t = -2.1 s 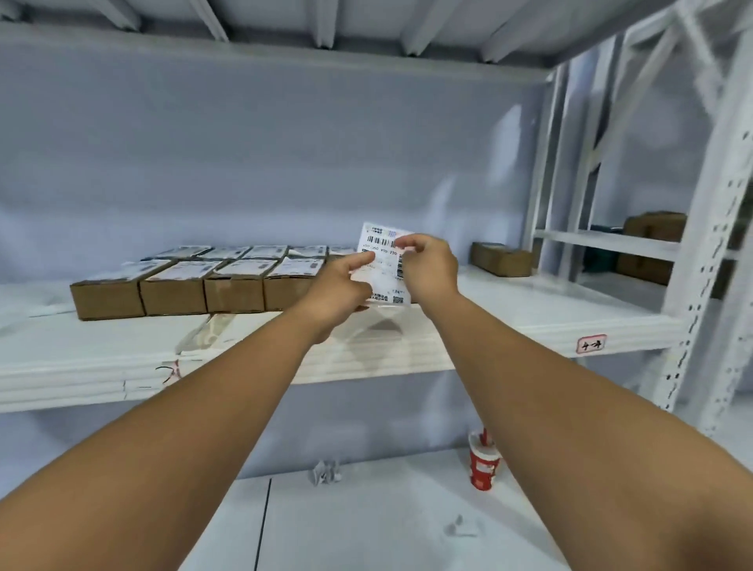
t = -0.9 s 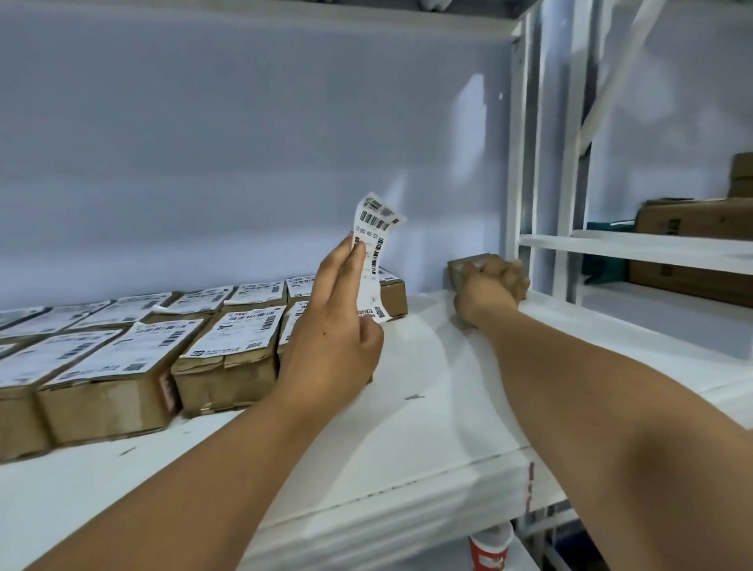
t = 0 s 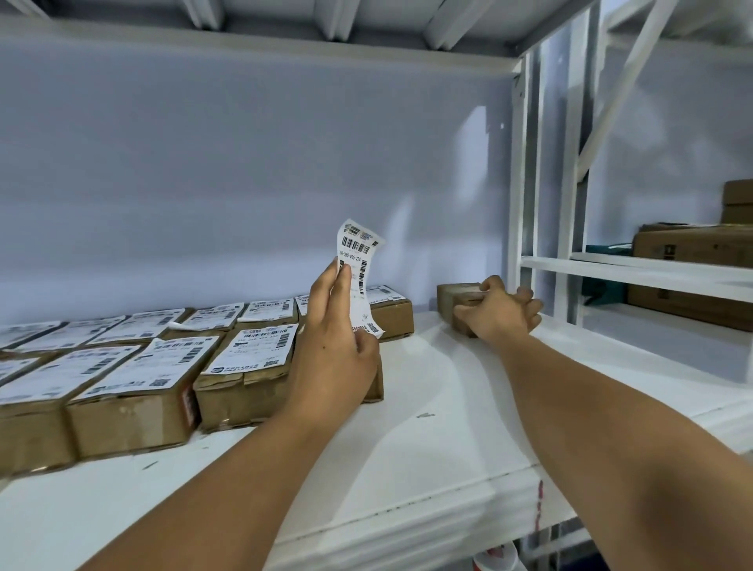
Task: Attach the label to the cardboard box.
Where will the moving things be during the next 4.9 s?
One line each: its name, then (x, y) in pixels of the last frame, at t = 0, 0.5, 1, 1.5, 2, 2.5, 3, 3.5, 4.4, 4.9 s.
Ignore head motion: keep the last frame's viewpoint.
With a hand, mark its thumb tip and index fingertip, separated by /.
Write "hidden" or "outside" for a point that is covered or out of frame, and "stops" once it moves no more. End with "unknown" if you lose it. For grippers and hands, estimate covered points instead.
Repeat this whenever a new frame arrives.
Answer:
white printed shipping label: (355, 278) (353, 272) (336, 274) (293, 297) (259, 271) (72, 295) (68, 299) (65, 305) (4, 338) outside
small brown cardboard box: (467, 306) (466, 323) (423, 354) (392, 347) (412, 348) stops
white label backing paper: hidden hidden hidden hidden hidden hidden hidden hidden (175, 327) outside
left hand: (359, 326)/(345, 258) (357, 322)/(339, 253) (319, 331)/(310, 254) (289, 350)/(271, 283) (287, 329)/(268, 277) (97, 336)/(94, 327) (111, 350)/(128, 347) (99, 351)/(132, 350) outside outside
right hand: (461, 308)/(480, 295) (448, 332)/(487, 306) (407, 339)/(445, 323) (388, 331)/(402, 326) (316, 303)/(306, 292) (148, 331)/(137, 312) (127, 350)/(139, 305) (120, 365)/(89, 350) (246, 365)/(197, 338) outside

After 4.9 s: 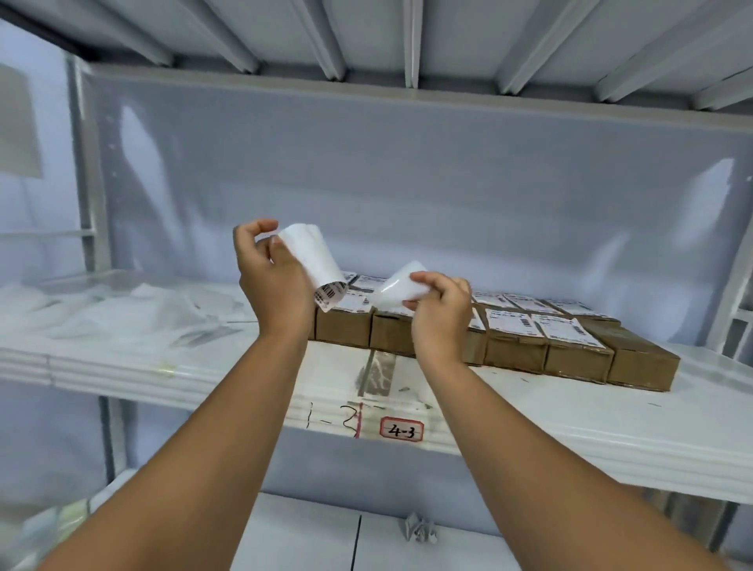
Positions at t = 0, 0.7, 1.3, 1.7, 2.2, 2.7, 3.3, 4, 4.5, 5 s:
white printed shipping label: (313, 261) (157, 254) (277, 253) (415, 290) (576, 313) (653, 302) (638, 319) (634, 322) (632, 326) (628, 325)
left hand: (266, 242)/(274, 223) (104, 233)/(127, 259) (304, 272)/(305, 264) (441, 327)/(437, 270) (563, 315)/(575, 296) (631, 317)/(648, 302) (630, 323)/(632, 315) (635, 342)/(620, 316) (630, 343)/(617, 321) (628, 344)/(623, 333)
right hand: (433, 290)/(409, 276) (191, 332)/(178, 293) (297, 251)/(287, 262) (428, 295)/(436, 288) (587, 316)/(611, 305) (676, 328)/(692, 323) (663, 340)/(650, 320) (663, 342)/(647, 321) (658, 343)/(647, 324) (664, 345)/(646, 349)

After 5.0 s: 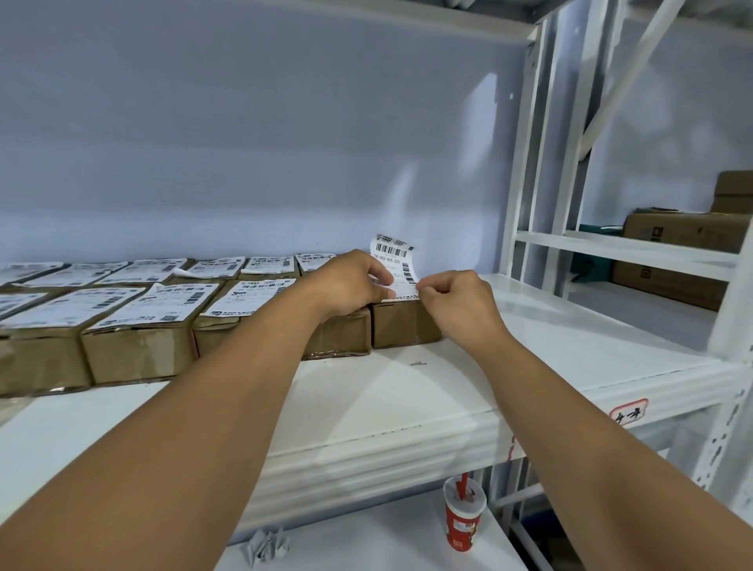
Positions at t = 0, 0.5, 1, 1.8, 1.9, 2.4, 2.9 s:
white printed shipping label: (395, 268) (396, 277) (395, 275) (404, 293) (405, 295) (408, 301) (404, 291)
left hand: (395, 292)/(395, 280) (395, 286)/(386, 287) (392, 291)/(383, 299) (392, 291)/(391, 292) (390, 284)/(392, 293) (389, 288)/(379, 285) (430, 305)/(387, 283)
right hand: (431, 286)/(417, 293) (431, 284)/(421, 294) (417, 292)/(396, 286) (394, 285)/(379, 276) (393, 288)/(378, 280) (393, 291)/(378, 277) (434, 305)/(412, 285)

